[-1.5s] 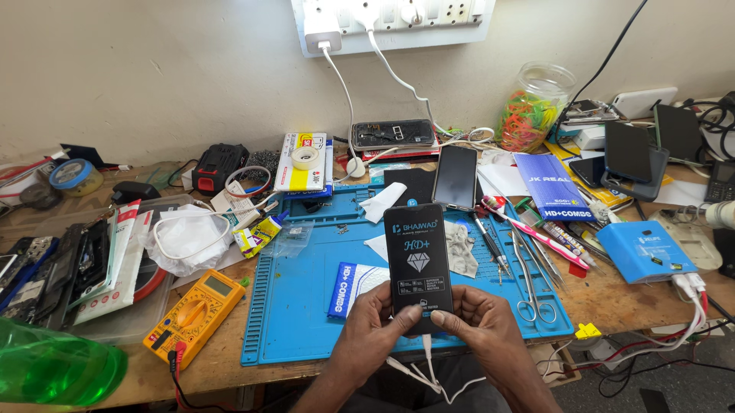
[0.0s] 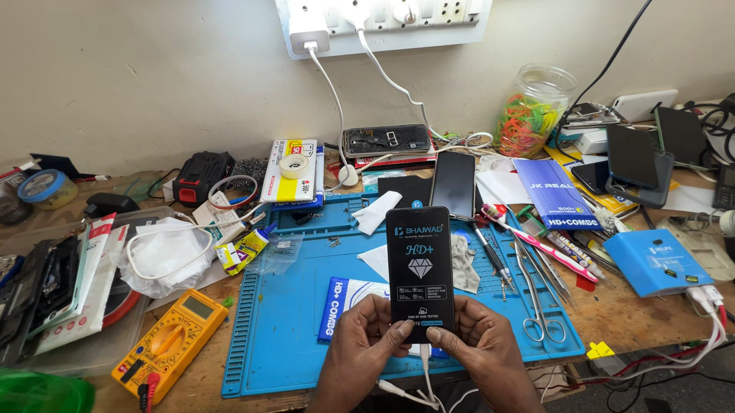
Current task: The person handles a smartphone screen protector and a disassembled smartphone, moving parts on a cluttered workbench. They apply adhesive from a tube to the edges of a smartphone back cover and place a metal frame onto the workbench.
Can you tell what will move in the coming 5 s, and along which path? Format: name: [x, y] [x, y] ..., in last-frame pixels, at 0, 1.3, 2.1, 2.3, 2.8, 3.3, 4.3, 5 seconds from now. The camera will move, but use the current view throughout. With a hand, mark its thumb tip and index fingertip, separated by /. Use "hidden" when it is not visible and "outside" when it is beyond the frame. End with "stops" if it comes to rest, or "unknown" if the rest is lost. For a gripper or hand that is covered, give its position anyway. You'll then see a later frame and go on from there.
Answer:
smartphone with black HD+ screen protector: [420, 274] [411, 280] [427, 277] [438, 272] [425, 278] [421, 279] [424, 277] [429, 277]
dark smartphone back cover: [386, 140] [386, 140] [386, 140] [386, 140] [393, 144] [392, 138] [386, 142] [307, 154]
left hand: [410, 320]/[406, 319] [408, 331]/[411, 306] [390, 312]/[378, 268] [308, 200]/[303, 191] [372, 175]/[373, 130] [371, 167]/[371, 128] [363, 167]/[363, 129] [298, 189]/[281, 146]
right hand: [431, 333]/[431, 305] [425, 330]/[420, 302] [442, 316]/[443, 297] [452, 312]/[452, 297] [463, 309]/[435, 300] [481, 306]/[438, 305] [440, 317]/[440, 300] [463, 318]/[445, 303]

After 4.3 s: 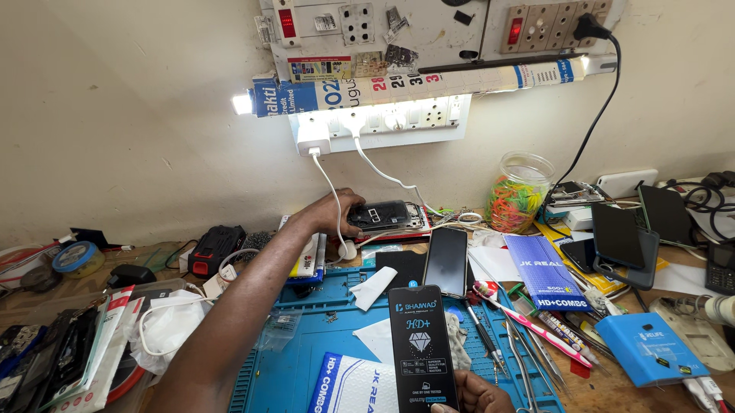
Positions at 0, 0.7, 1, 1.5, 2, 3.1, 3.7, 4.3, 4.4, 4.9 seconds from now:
smartphone with black HD+ screen protector: [421, 349] [429, 347] [421, 350] [423, 348] [427, 347] [426, 340] [413, 335] [423, 348] [422, 349] [416, 355]
dark smartphone back cover: [380, 215] [304, 230] [365, 209] [391, 211] [395, 206] [287, 312] [289, 343] [288, 363] stops
left hand: [359, 239]/[360, 203] [296, 264]/[283, 223] [350, 235]/[348, 203] [370, 231]/[375, 196] [366, 219]/[381, 199] [247, 334]/[266, 302] [274, 382]/[274, 331] [340, 247]/[344, 234] [352, 241]/[351, 235] [350, 235]/[350, 232]
right hand: [439, 394]/[440, 373] [466, 394]/[447, 375] [437, 398]/[441, 379] [439, 404]/[431, 374] [443, 408]/[440, 381] [444, 395]/[447, 370] [430, 396]/[425, 366] [445, 387]/[436, 376] [470, 386]/[435, 374] [468, 386]/[438, 380]

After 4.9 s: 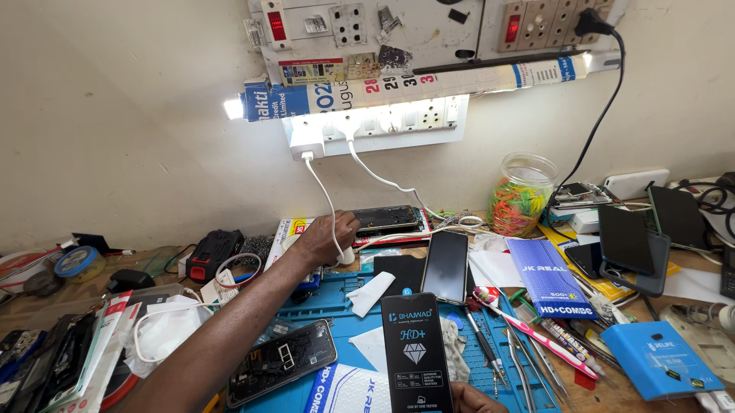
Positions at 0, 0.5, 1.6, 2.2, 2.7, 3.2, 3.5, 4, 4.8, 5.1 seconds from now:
smartphone with black HD+ screen protector: [416, 357] [415, 350] [403, 361] [408, 358] [470, 351] [529, 366] [521, 376] [484, 391] [402, 375] [409, 384]
metal smartphone frame: [382, 219] [370, 220] [371, 225] [376, 220] [406, 256] [391, 375] [404, 336] [403, 340] [400, 331] [400, 331]
left hand: [351, 234]/[351, 230] [336, 252]/[340, 236] [414, 224]/[424, 206] [353, 248]/[347, 222] [376, 290]/[367, 257] outside/[358, 350] [374, 371]/[375, 320] [403, 379]/[406, 344] outside/[410, 393] outside/[416, 400]
right hand: [468, 391]/[437, 384] [469, 378]/[436, 374] [446, 401]/[421, 388] [459, 398]/[429, 386] outside/[479, 393] outside/[542, 407] outside/[537, 412] outside outside outside

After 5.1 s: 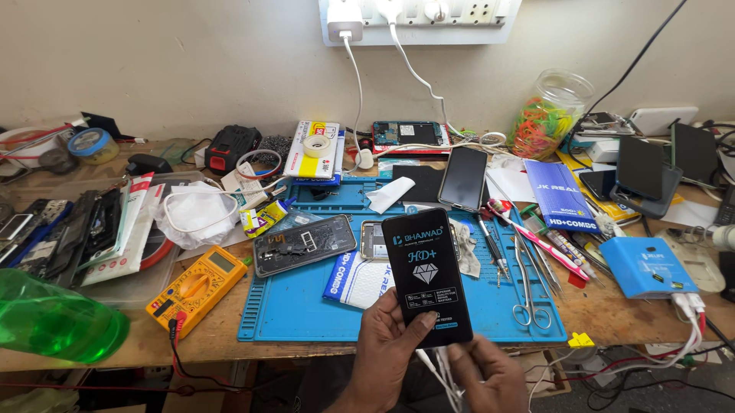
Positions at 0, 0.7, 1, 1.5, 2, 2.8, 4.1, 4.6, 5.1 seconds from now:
smartphone with black HD+ screen protector: [426, 276] [429, 312] [427, 312] [429, 312] [431, 313] [434, 313] [420, 303] [403, 318] [408, 304]
white multi-head charging cable: [447, 381] outside stops
left hand: [432, 314]/[431, 290] [433, 333]/[421, 288] [432, 331]/[419, 289] [434, 332]/[420, 289] [436, 332]/[422, 289] [440, 331]/[425, 286] [431, 282]/[427, 274] [399, 292]/[397, 281] [414, 279]/[409, 271]
right hand: [455, 347]/[448, 334] [460, 317]/[453, 313] [458, 322]/[451, 315] [459, 322]/[454, 316] [459, 322]/[453, 316] [466, 319]/[458, 313] [443, 339]/[441, 320] [432, 322]/[424, 321] [442, 311]/[431, 302]

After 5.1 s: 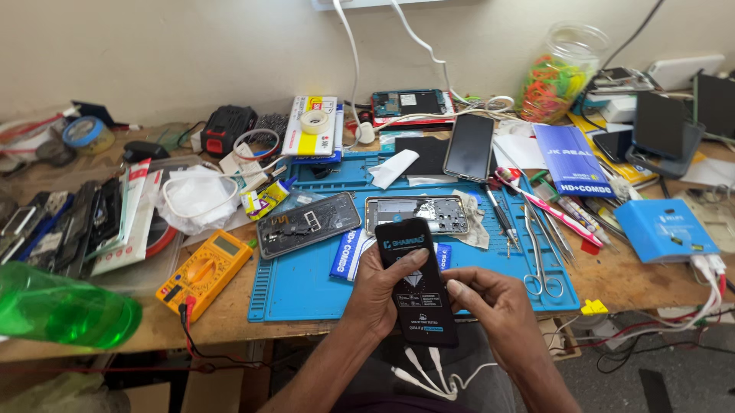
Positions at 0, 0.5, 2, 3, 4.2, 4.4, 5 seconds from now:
smartphone with black HD+ screen protector: [417, 281] [421, 277] [392, 255] [488, 290] [405, 273] stops
white multi-head charging cable: [446, 391] [446, 391] [423, 356] hidden hidden hidden [539, 366]
left hand: [423, 255]/[418, 247] [432, 249]/[427, 238] [400, 288]/[401, 272] [383, 308]/[376, 268] [378, 295]/[372, 250] [376, 296]/[369, 249] [405, 184]/[405, 165]
right hand: [452, 287]/[441, 277] [447, 294]/[440, 279] [433, 336]/[432, 331] [510, 324]/[519, 297] [419, 306]/[422, 266] [433, 292]/[430, 261] [439, 232]/[444, 219]

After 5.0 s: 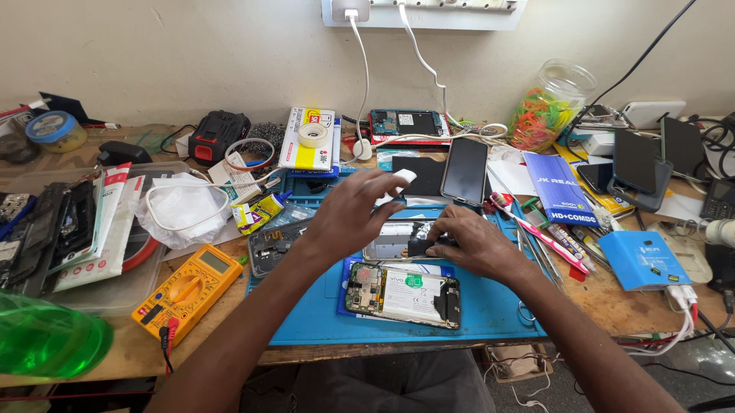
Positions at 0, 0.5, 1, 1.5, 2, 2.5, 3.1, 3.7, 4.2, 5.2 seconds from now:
metal smartphone frame: [409, 240] [418, 242] [408, 239] [414, 232] [421, 215] [425, 196] [418, 195] [420, 194] [417, 196] [423, 181]
small flat black piece: [420, 247] [480, 285] stops
left hand: [401, 206]/[402, 187] [402, 231]/[402, 215] [374, 219]/[377, 220] [379, 217]/[384, 217] [385, 213]/[389, 207] [388, 215]/[393, 205] [386, 216]/[386, 207] [387, 218]/[389, 205] [384, 218]/[389, 201] [387, 197]/[389, 191]
right hand: [430, 255]/[435, 242] [488, 295]/[487, 286] [445, 268]/[435, 209] [453, 253]/[439, 197] [465, 205]/[461, 190] [460, 165]/[456, 149] [436, 181]/[432, 152] [440, 182]/[434, 152] [436, 186]/[431, 157] [452, 172]/[453, 145]

